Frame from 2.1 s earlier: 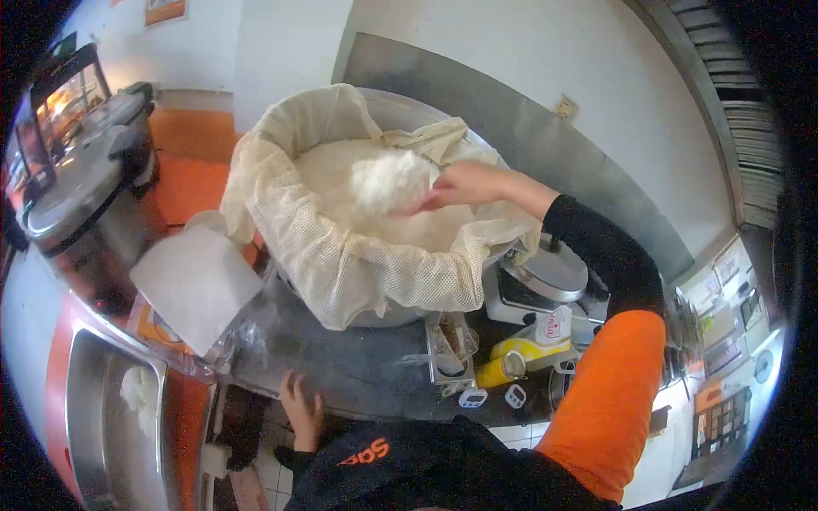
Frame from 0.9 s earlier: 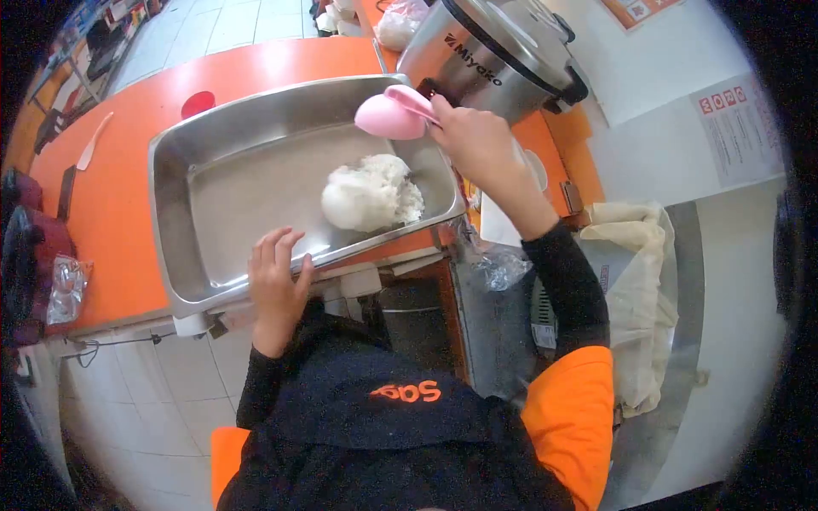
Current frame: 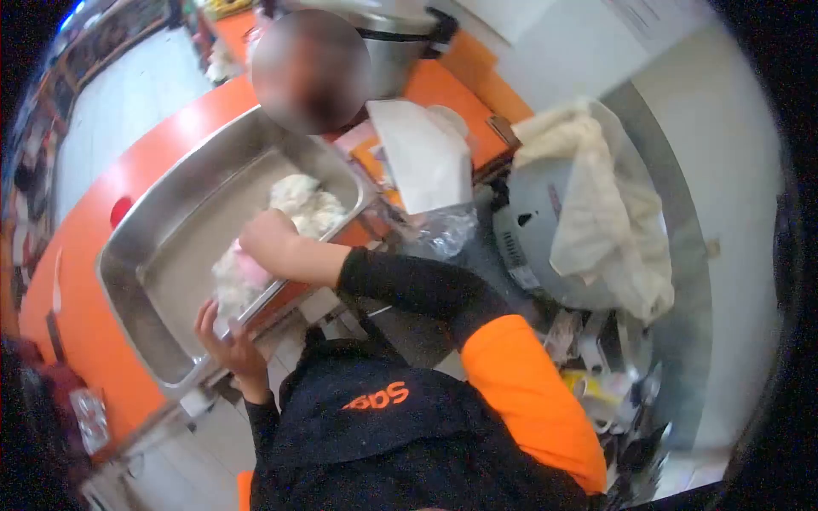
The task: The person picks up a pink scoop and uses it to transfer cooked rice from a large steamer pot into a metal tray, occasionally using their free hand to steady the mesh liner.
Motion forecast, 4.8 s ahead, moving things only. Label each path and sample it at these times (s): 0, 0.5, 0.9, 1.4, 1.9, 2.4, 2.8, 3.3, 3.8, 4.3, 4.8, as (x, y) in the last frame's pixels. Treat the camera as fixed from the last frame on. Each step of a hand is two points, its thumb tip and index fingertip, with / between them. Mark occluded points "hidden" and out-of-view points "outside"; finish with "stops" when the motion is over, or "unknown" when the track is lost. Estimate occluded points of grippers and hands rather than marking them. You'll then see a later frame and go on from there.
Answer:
pink plastic rice scoop: (251, 264) (540, 224) (642, 212) (627, 230) (619, 251) (618, 262) (641, 257) (664, 182) (476, 46) (263, 161) (423, 88)
left hand: (233, 319)/(218, 307) (398, 305)/(398, 291) (462, 322)/(469, 305) (476, 316)/(475, 299) (475, 319)/(474, 300) (476, 317)/(475, 301) (475, 317)/(477, 300) (441, 323)/(447, 305) (280, 317)/(275, 302) (253, 306)/(240, 290) (287, 299)/(277, 288)
right hand: (262, 241)/(263, 239) (678, 127)/(676, 112) (654, 217)/(654, 210) (642, 227)/(643, 228) (633, 249)/(635, 247) (630, 263)/(631, 259) (637, 272)/(636, 262) (655, 203)/(661, 209) (489, 86)/(486, 79) (308, 158)/(289, 136) (476, 109)/(463, 85)

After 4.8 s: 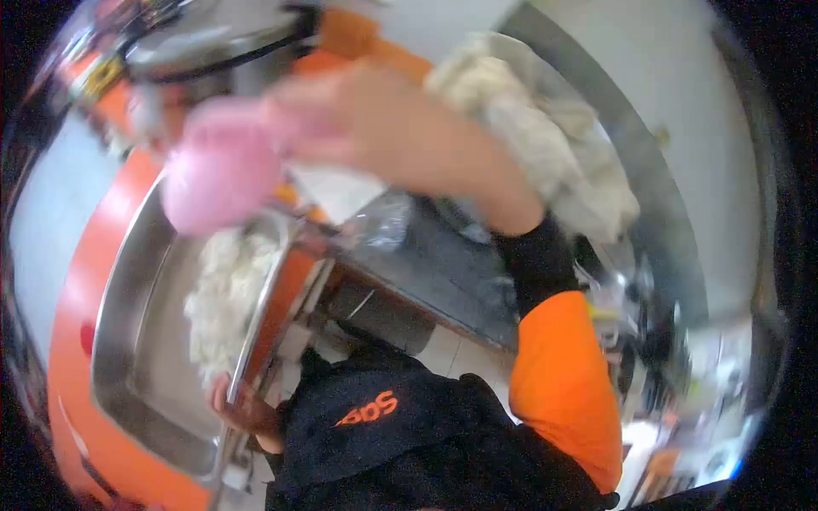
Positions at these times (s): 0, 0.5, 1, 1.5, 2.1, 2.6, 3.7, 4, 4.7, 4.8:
pink plastic rice scoop: (230, 166) (584, 110) (534, 122) (523, 150) (538, 161) hidden (597, 139) (612, 97) (191, 286) (170, 285)
left hand: (243, 378)/(229, 374) (397, 319)/(399, 301) (432, 304)/(425, 287) (432, 307)/(426, 291) (439, 308)/(432, 291) (440, 311)/(433, 293) (360, 355)/(355, 342) (298, 397)/(284, 387) (202, 413)/(186, 404) (199, 414)/(183, 406)
right hand: (299, 157)/(281, 126) (605, 114)/(606, 111) (553, 122)/(555, 122) (534, 147)/(536, 145) (539, 162)/(543, 158) (559, 182)/(561, 176) (599, 155)/(598, 157) (608, 121)/(606, 124) (211, 261)/(202, 247) (198, 265)/(185, 248)

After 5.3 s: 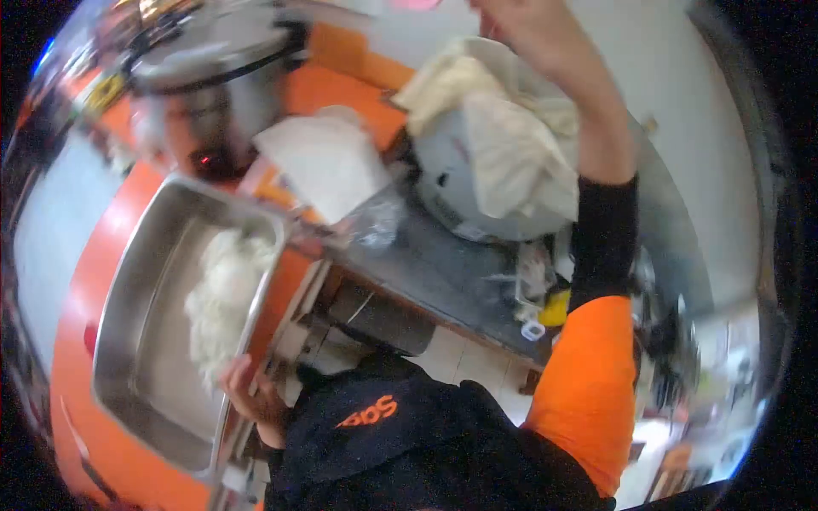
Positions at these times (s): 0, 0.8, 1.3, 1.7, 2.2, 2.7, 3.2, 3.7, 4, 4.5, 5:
pink plastic rice scoop: (419, 4) (532, 104) (523, 116) (520, 130) (517, 146) (534, 159) (551, 147) (566, 90) (507, 22) (182, 285) (187, 286)
left hand: (259, 367)/(249, 359) (433, 280)/(425, 264) (431, 282)/(422, 268) (433, 279)/(424, 266) (436, 278)/(427, 264) (434, 280)/(426, 264) (429, 284)/(426, 266) (349, 338)/(339, 327) (259, 391)/(244, 385) (219, 424)/(197, 414) (222, 419)/(204, 407)
right hand: outside (546, 104)/(547, 97) (536, 116)/(538, 111) (532, 132)/(535, 129) (531, 152)/(533, 148) (545, 170)/(544, 166) (559, 170)/(547, 165) (568, 102)/(568, 101) (509, 54)/(504, 53) (194, 268)/(179, 255) (219, 275)/(181, 261)

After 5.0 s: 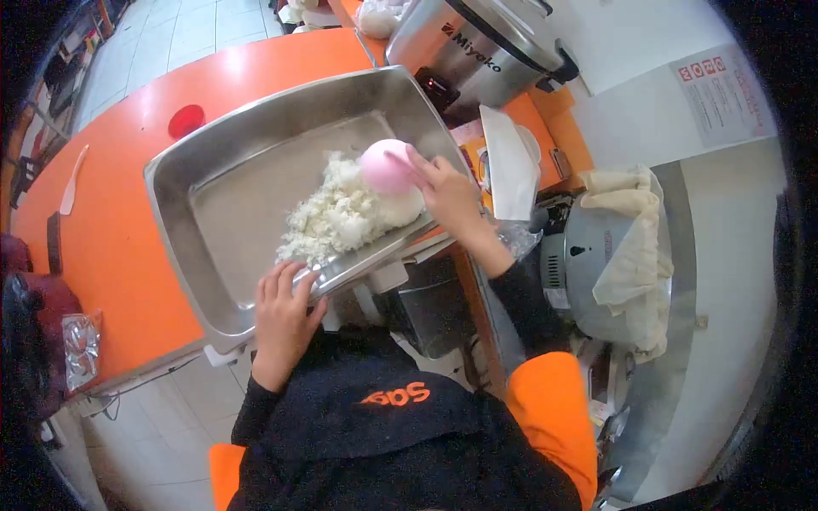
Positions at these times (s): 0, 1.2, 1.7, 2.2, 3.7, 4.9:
pink plastic rice scoop: (390, 166) (415, 157) (592, 211) (656, 242) (629, 252) (667, 273)
left hand: (318, 300)/(313, 277) (320, 295)/(327, 270) (467, 309)/(484, 294) (516, 306)/(523, 290) (511, 308)/(517, 292) (497, 301)/(508, 287)
right hand: (426, 184)/(413, 145) (432, 152)/(431, 138) (735, 242)/(734, 235) (661, 256)/(666, 251) (632, 259)/(634, 257) (664, 276)/(658, 287)

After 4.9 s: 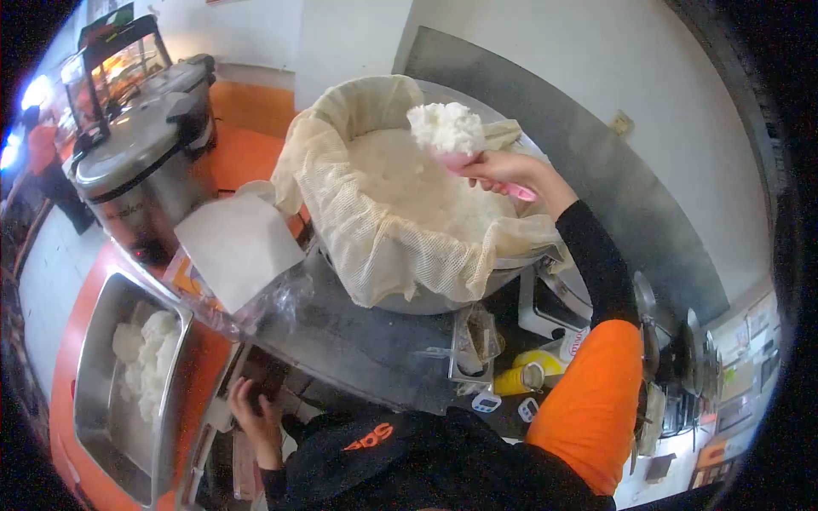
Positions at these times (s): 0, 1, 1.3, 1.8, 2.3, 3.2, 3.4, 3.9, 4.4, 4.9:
pink plastic rice scoop: (458, 156) (138, 222) (126, 340) (128, 335) (105, 324) (443, 148) (444, 155) (428, 171) (424, 194) (428, 204)
left hand: (260, 398)/(250, 382) (132, 446)/(120, 435) (136, 449)/(124, 438) (143, 446)/(130, 434) (141, 437)/(128, 424) (345, 353)/(336, 335) (345, 356)/(334, 339) (349, 359)/(338, 343) stops
right hand: (450, 168)/(470, 183) (137, 248)/(157, 230) (132, 323)/(121, 310) (130, 322)/(123, 309) (116, 313)/(120, 301) (460, 139)/(462, 138) (458, 150)/(460, 149) (427, 164)/(430, 165) (436, 197)/(444, 194) (440, 216)/(448, 212)

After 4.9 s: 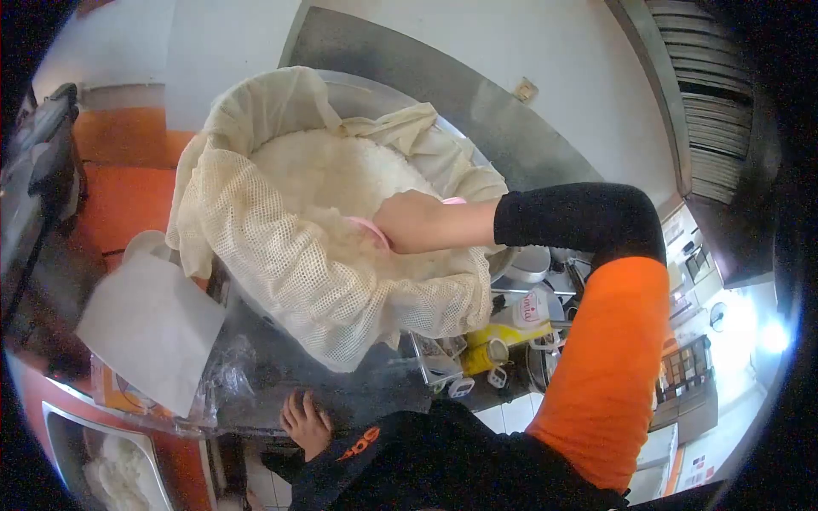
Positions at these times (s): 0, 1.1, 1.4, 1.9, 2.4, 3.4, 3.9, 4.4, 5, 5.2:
pink plastic rice scoop: (368, 233) (402, 148) (390, 89) hidden hidden (122, 510) outside outside (531, 159) (498, 128)
left hand: (319, 411)/(307, 394) (294, 469)/(271, 463) outside unknown
right hand: (388, 245)/(394, 236) (403, 169)/(406, 174) (383, 135)/(395, 156) unknown

